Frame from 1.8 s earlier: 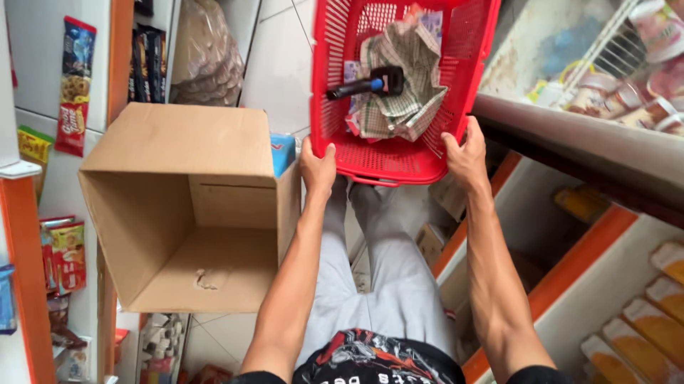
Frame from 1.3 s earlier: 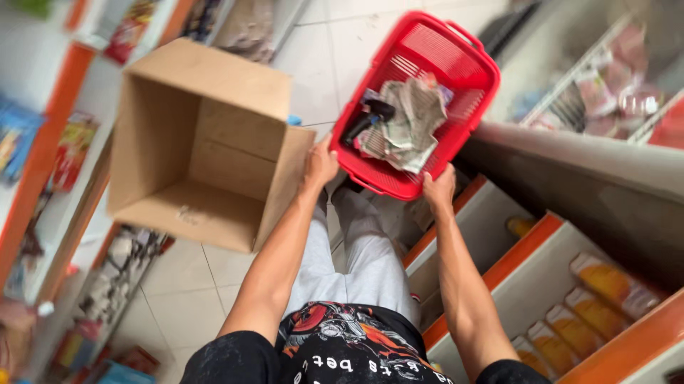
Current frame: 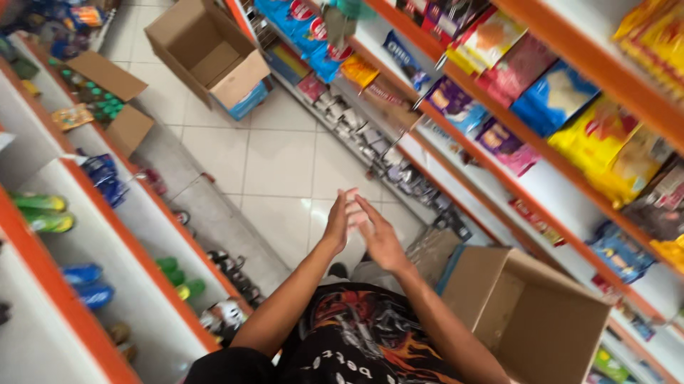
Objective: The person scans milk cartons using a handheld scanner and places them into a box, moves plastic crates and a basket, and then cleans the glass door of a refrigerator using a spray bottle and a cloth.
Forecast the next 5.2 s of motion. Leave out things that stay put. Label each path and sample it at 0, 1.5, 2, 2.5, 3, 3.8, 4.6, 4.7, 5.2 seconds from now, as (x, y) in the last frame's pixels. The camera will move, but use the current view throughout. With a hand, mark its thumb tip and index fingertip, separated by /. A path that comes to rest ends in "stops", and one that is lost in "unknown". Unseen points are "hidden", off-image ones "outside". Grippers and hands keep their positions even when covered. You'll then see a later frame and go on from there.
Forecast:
teal spray bottle: (342, 9) outside outside outside (425, 169) outside outside outside outside
olive-green cleaning cloth: (340, 30) outside outside outside (406, 194) outside outside outside outside
left hand: (339, 191)/(354, 186) outside outside (324, 25)/(319, 26) (392, 209)/(403, 205) outside outside outside outside
right hand: (366, 213)/(359, 198) (329, 23)/(356, 34) (332, 12)/(333, 16) (322, 83)/(327, 87) (396, 228)/(398, 235) outside outside outside outside

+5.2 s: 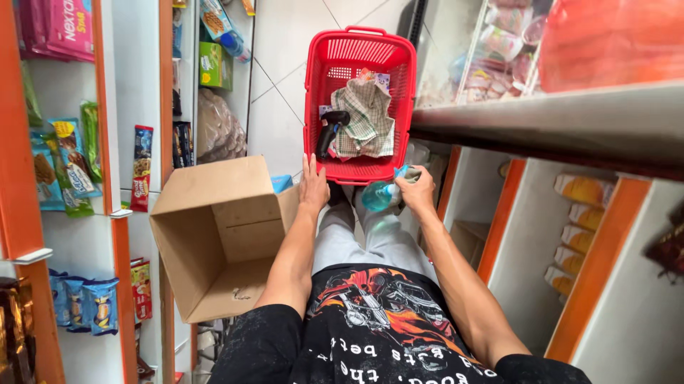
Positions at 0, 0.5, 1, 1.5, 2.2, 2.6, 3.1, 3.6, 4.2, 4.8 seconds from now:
red plastic shopping basket: (359, 105) outside outside outside outside stops
teal spray bottle: (383, 194) (354, 86) (340, 51) outside outside outside outside outside hidden outside
olive-green cleaning cloth: (406, 188) (379, 88) (358, 45) outside outside outside outside outside outside hidden
left hand: (325, 179)/(324, 164) (312, 106)/(308, 77) (291, 67)/(284, 43) (274, 3)/outside outside outside outside outside unknown
right hand: (398, 177)/(409, 168) (371, 79)/(383, 69) (345, 31)/(360, 20) outside outside outside outside outside outside unknown

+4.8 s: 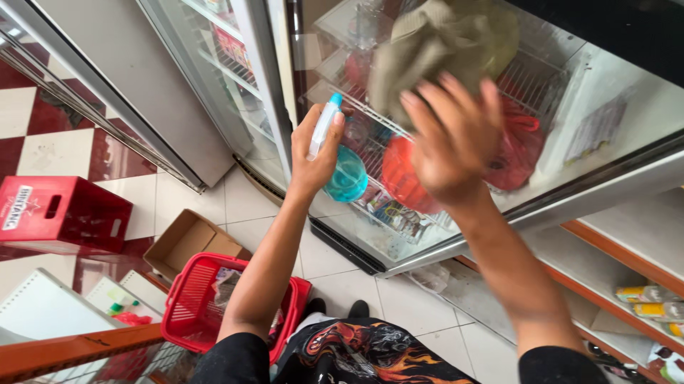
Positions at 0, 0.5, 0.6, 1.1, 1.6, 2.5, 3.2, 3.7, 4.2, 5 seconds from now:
teal spray bottle: (340, 163) (296, 154) (294, 151) (286, 124) (273, 134) (324, 141) (349, 156) (433, 223) (400, 206) (311, 164)
olive-green cleaning cloth: (433, 59) (355, 108) (368, 57) (331, 82) (296, 27) (465, 49) (392, 19) (561, 167) (561, 89) outside
left hand: (342, 119)/(346, 116) (297, 112)/(300, 110) (299, 108)/(303, 103) (288, 85)/(298, 79) (286, 92)/(293, 97) (341, 111)/(345, 99) (372, 125)/(369, 104) (464, 201)/(470, 184) (422, 176)/(427, 168) (326, 122)/(325, 122)
right hand: (425, 123)/(414, 99) (370, 138)/(366, 124) (384, 96)/(380, 78) (341, 123)/(327, 102) (298, 60)/(291, 29) (443, 92)/(451, 47) (373, 70)/(367, 14) (517, 179)/(579, 156) (470, 111)/(548, 66) (286, 20)/outside

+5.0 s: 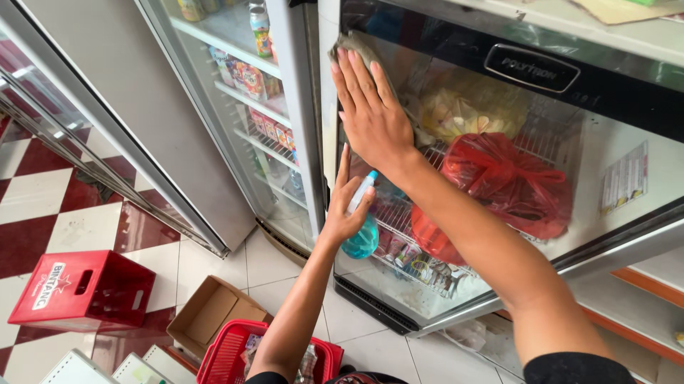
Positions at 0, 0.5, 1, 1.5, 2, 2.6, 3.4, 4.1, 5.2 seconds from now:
teal spray bottle: (360, 227) (378, 226) (472, 251) (505, 267) (456, 259) (463, 271) (421, 251) (360, 220) (317, 203)
olive-green cleaning cloth: (358, 64) (445, 111) (628, 214) (626, 242) (577, 190) (529, 221) (496, 171) (503, 161) (361, 70)
left hand: (372, 189)/(369, 188) (389, 194)/(388, 188) (496, 221)/(495, 214) (531, 230)/(521, 231) (464, 222)/(458, 226) (468, 239)/(464, 230) (432, 218)/(427, 213) (377, 189)/(374, 183) (322, 170)/(327, 171)
right hand: (339, 111)/(338, 60) (421, 158)/(419, 116) (576, 225)/(636, 201) (587, 258)/(632, 233) (503, 191)/(563, 171) (487, 247)/(514, 210) (446, 192)/(477, 161) (434, 171)/(483, 141) (326, 119)/(342, 77)

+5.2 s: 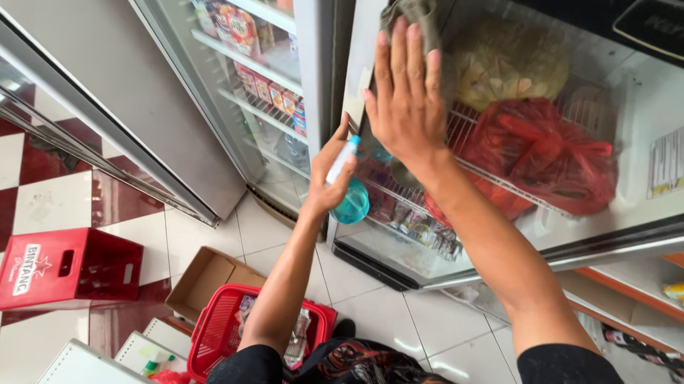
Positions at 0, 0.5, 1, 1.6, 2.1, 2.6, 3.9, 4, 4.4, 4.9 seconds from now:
teal spray bottle: (347, 192) (352, 195) (366, 203) (471, 242) (499, 277) (493, 275) (462, 255) (443, 247) (368, 220) (360, 212)
olive-green cleaning cloth: (411, 27) (468, 165) (397, 101) (611, 235) (607, 245) (607, 223) (498, 182) (468, 158) (366, 122) (445, 183)
left hand: (353, 154)/(356, 153) (360, 164)/(364, 160) (369, 172)/(371, 168) (480, 226)/(479, 210) (525, 257)/(521, 253) (498, 250)/(493, 241) (458, 232)/(456, 218) (437, 224)/(434, 209) (358, 195)/(359, 186) (360, 183)/(364, 180)
right hand: (360, 90)/(387, 37) (426, 182)/(459, 141) (373, 136)/(384, 99) (568, 221)/(624, 216) (583, 249)/(618, 230) (553, 223)/(593, 203) (469, 198)/(482, 174) (451, 185)/(454, 158) (364, 155)/(356, 129) (420, 194)/(435, 170)

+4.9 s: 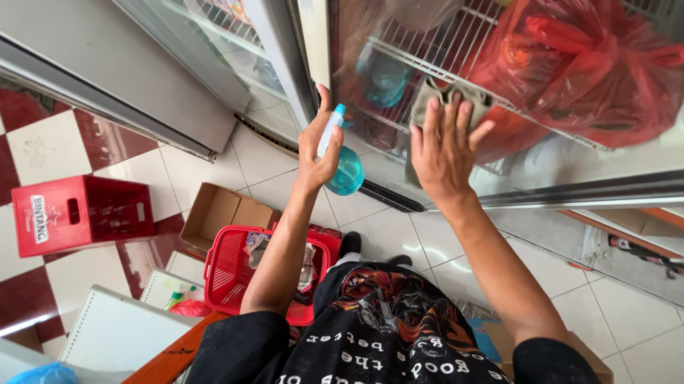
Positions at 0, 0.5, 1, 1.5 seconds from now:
teal spray bottle: (341, 162) (360, 183) (437, 212) (436, 215)
olive-green cleaning cloth: (447, 115) (397, 98) (556, 181) (561, 189)
left hand: (337, 127)/(345, 119) (364, 152)/(366, 147) (449, 197)/(454, 184) (449, 196)/(452, 186)
right hand: (416, 129)/(434, 101) (381, 115)/(384, 91) (551, 168)/(615, 179) (524, 178)/(575, 181)

